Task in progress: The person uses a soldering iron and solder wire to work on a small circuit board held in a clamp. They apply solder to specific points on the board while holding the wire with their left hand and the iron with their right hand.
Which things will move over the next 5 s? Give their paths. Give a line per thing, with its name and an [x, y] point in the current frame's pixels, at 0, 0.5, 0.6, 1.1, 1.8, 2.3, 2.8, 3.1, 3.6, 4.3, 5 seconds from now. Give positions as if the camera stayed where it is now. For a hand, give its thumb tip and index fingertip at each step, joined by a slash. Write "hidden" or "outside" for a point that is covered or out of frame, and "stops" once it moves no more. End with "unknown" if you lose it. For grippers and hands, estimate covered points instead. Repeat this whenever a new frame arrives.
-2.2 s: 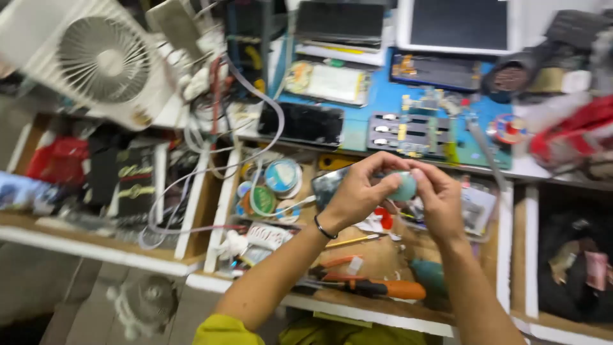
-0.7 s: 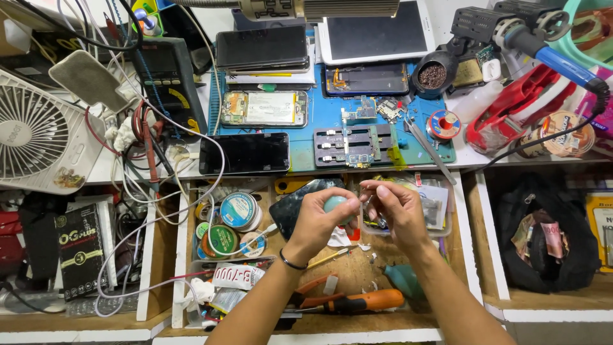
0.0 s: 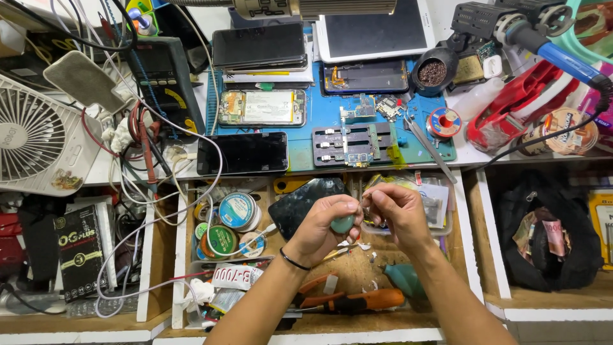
small teal spool of solder wire: [342, 222] [343, 224] [344, 223] [337, 209] [343, 214] [343, 212] [342, 213] [329, 208] [326, 208] [319, 208] [384, 234]
blue-handled soldering iron: [550, 52] [550, 52] [550, 52] [550, 52] [550, 52] [550, 52] [550, 52] [550, 52] [550, 52] [541, 220] [441, 303]
left hand: [357, 204]/[361, 210] [359, 205]/[362, 210] [359, 205]/[362, 210] [357, 202]/[357, 203] [361, 207]/[360, 206] [358, 206]/[357, 206] [362, 206]/[362, 203] [348, 200]/[350, 201] [347, 199]/[345, 198] [340, 199]/[342, 195] [410, 240]/[408, 235]
right hand: [375, 194]/[366, 191] [374, 195]/[371, 193] [375, 194]/[371, 192] [382, 184]/[366, 188] [372, 190]/[366, 188] [369, 191]/[364, 194] [375, 187]/[370, 192] [391, 174]/[378, 182] [553, 61]/[551, 70] [553, 217]/[558, 204] [436, 292]/[428, 284]

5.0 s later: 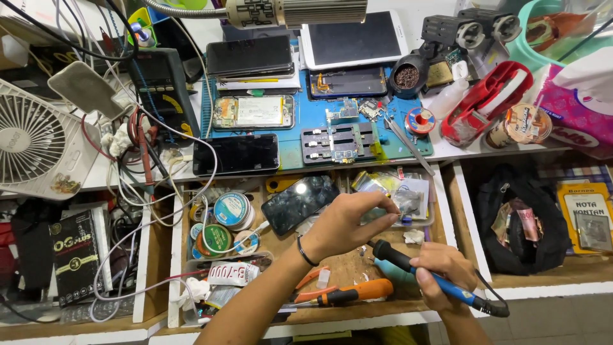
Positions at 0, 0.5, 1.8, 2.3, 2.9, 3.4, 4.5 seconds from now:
small teal spool of solder wire: [372, 216] [281, 157] [317, 174] [327, 186] [328, 191] [321, 190] [336, 180]
blue-handled soldering iron: [426, 275] [454, 245] [434, 181] [437, 182] [434, 178] [433, 172] [449, 172]
left hand: [395, 220]/[394, 216] [301, 141]/[300, 141] [336, 163]/[339, 169] [344, 178]/[345, 180] [348, 184]/[346, 180] [343, 184]/[340, 182] [357, 173]/[355, 180]
right hand: [421, 268]/[414, 262] [456, 245]/[452, 229] [425, 170]/[420, 173] [427, 170]/[423, 174] [428, 175]/[425, 179] [431, 180]/[431, 182] [446, 171]/[448, 174]

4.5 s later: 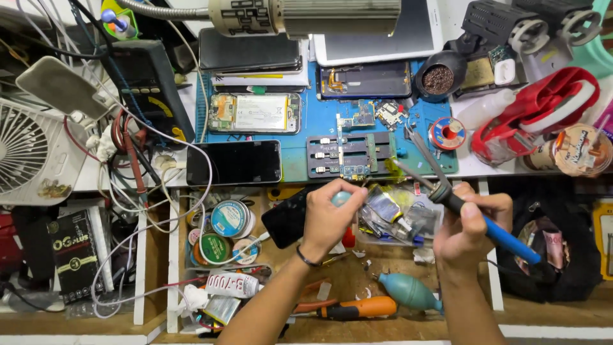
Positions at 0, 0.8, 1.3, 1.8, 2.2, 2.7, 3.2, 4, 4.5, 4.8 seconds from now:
blue-handled soldering iron: [473, 217] [452, 216] [444, 215] [451, 211] [439, 214] [437, 213] [440, 215] [434, 211] stops
left hand: [365, 193]/[363, 200] [354, 196]/[353, 197] stops
right hand: [469, 209]/[471, 209] [446, 208]/[450, 209] [435, 209]/[437, 210] [444, 201]/[443, 204] [432, 209]/[436, 211] [432, 205]/[434, 210] [432, 209]/[434, 212] [427, 205]/[428, 209] stops

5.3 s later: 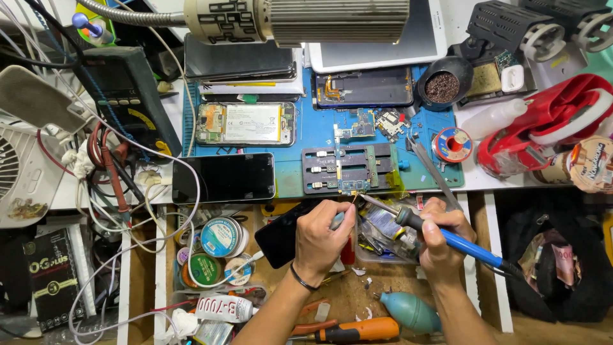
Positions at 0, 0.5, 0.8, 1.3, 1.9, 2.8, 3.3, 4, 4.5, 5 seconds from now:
blue-handled soldering iron: [437, 230] [438, 230] [437, 229] [437, 230] [436, 228] [459, 232] [445, 231] stops
right hand: [429, 222]/[429, 227] [430, 222]/[431, 227] [426, 219]/[425, 223] [427, 218]/[426, 223] [426, 218]/[424, 221] [449, 220]/[448, 226] [438, 222]/[438, 228] [432, 220]/[431, 226] [434, 221]/[436, 229] [431, 218]/[430, 223]

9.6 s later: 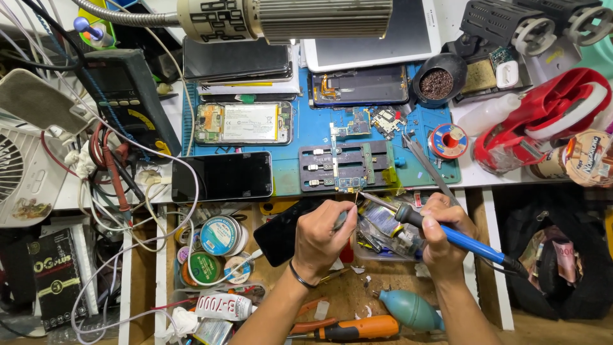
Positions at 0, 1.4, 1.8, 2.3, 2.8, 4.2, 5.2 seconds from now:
left hand: [354, 208]/[356, 212] [348, 205]/[349, 209] [346, 203]/[348, 207] [344, 204]/[346, 206] [342, 201]/[344, 202] [354, 209]/[355, 213] [353, 208]/[353, 211]

